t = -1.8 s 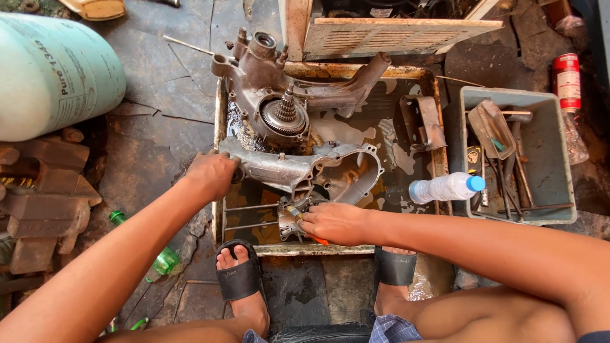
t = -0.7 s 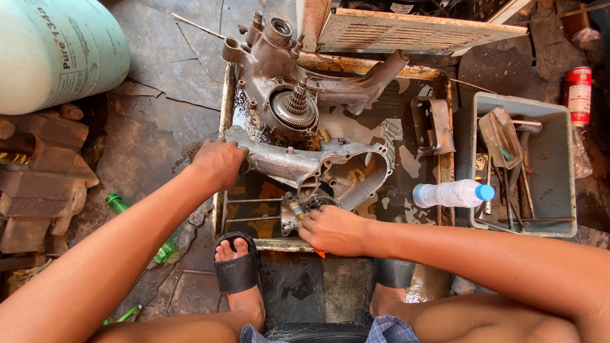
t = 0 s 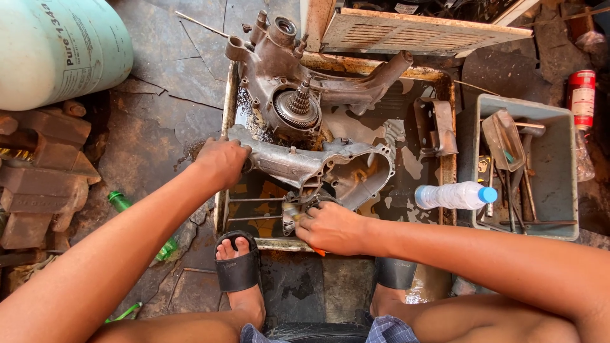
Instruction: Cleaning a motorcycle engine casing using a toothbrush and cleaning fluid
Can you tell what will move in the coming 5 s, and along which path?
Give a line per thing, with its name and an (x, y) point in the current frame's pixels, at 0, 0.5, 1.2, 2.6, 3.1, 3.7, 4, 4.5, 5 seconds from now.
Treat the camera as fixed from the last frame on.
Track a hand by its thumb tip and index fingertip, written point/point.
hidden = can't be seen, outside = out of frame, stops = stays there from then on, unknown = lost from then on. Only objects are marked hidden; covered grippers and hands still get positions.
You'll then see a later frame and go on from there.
small orange-handled brush: (309, 232) (303, 225) (312, 228) (304, 220) (299, 218) (327, 220) (361, 248) (311, 242) (311, 246)
left hand: (236, 172)/(244, 157) (239, 171)/(245, 156) (237, 172)/(243, 157) (238, 172)/(245, 155) (238, 173)/(245, 155) (236, 172)/(245, 156) (227, 185)/(244, 150) (221, 184)/(247, 146) (223, 191)/(243, 147)
right hand: (313, 234)/(308, 230) (313, 233)/(306, 229) (323, 231)/(320, 228) (312, 228)/(306, 223) (310, 225)/(306, 221) (334, 225)/(319, 212) (366, 257)/(363, 253) (305, 243)/(304, 233) (305, 243)/(304, 241)

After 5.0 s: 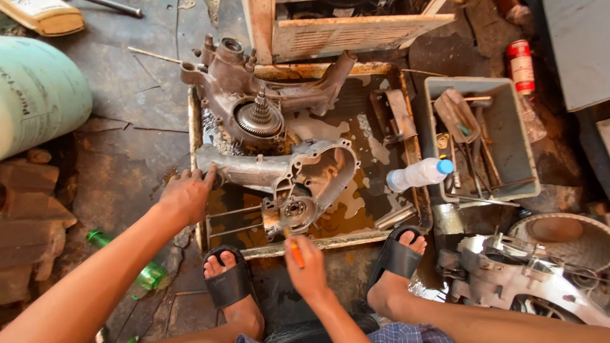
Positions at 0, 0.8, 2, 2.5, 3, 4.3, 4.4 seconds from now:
small orange-handled brush: (294, 247) (290, 250) (294, 232) (304, 228) (296, 232) (286, 237) (284, 238)
right hand: (287, 244)/(286, 243) (282, 243)/(279, 246) (286, 229)/(280, 232) (293, 224)/(286, 227) (285, 231)/(283, 237) (281, 237)/(282, 238) (277, 240)/(279, 239)

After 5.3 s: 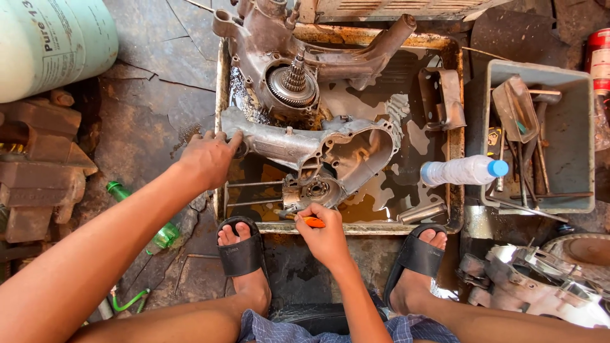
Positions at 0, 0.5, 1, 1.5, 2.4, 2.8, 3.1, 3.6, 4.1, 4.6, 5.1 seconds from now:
small orange-handled brush: (306, 220) (317, 216) (318, 211) (314, 214) (321, 212) (322, 216) (332, 212) (333, 210) (338, 210) (327, 214) (332, 212)
right hand: (297, 221)/(299, 222) (306, 218)/(304, 219) (313, 208)/(313, 211) (308, 211)/(308, 214) (311, 209)/(310, 212) (314, 211)/(315, 214) (327, 207)/(326, 212) (327, 207)/(325, 208) (335, 208)/(334, 211) (322, 215)/(318, 215) (326, 211)/(323, 211)

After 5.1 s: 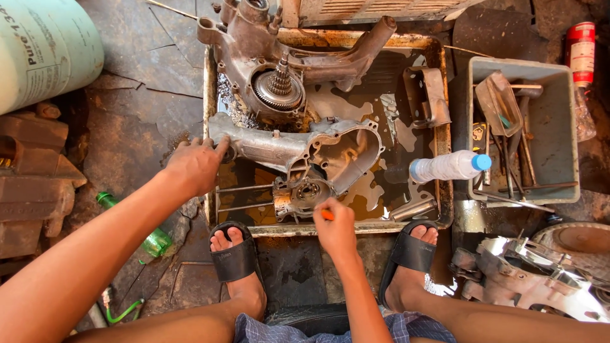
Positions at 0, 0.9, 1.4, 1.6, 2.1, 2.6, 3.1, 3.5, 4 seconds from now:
small orange-handled brush: (322, 212) (327, 216) (330, 216) (322, 220) (321, 221) (332, 216) (317, 215) (296, 219) (300, 216)
right hand: (316, 212)/(313, 212) (317, 212)/(315, 214) (320, 212)/(316, 213) (317, 218)/(315, 220) (313, 222)/(310, 219) (322, 210)/(319, 204) (309, 213)/(306, 207) (290, 219)/(284, 216) (296, 210)/(292, 205)

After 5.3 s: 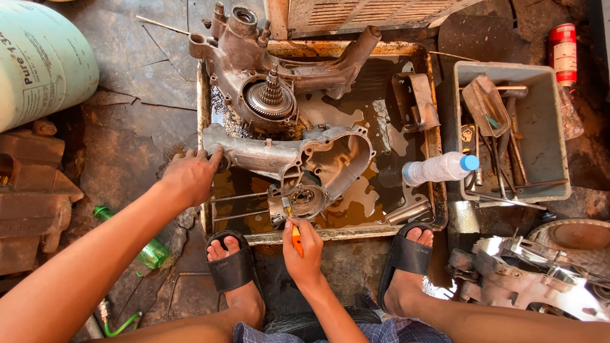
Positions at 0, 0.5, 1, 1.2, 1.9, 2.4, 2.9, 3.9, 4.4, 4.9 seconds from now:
small orange-handled brush: (293, 229) (293, 228) (297, 228) (289, 229) (302, 228) (291, 234) (289, 233) (320, 220) (313, 223) (323, 220)
right hand: (287, 227)/(287, 222) (287, 226)/(285, 219) (291, 222)/(286, 224) (283, 230)/(277, 226) (296, 227)/(291, 226) (285, 240)/(281, 233) (284, 241)/(281, 237) (312, 219)/(308, 217) (302, 219)/(300, 215) (313, 215)/(310, 213)

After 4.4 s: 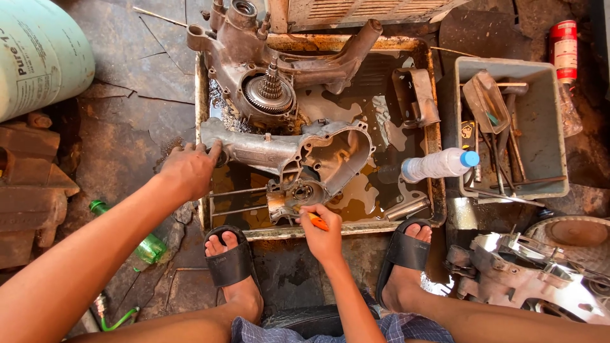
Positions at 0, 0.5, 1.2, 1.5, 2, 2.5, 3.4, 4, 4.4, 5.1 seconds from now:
small orange-handled brush: (312, 217) (322, 214) (324, 213) (325, 212) (324, 209) (322, 211) (325, 212) (328, 214) (323, 216) (323, 216)
right hand: (301, 213)/(298, 210) (311, 209)/(308, 207) (314, 207)/(310, 203) (319, 207)/(316, 204) (319, 204)/(314, 205) (317, 208)/(313, 209) (317, 207)/(313, 206) (322, 206)/(318, 204) (316, 211)/(311, 211) (312, 211)/(308, 210)

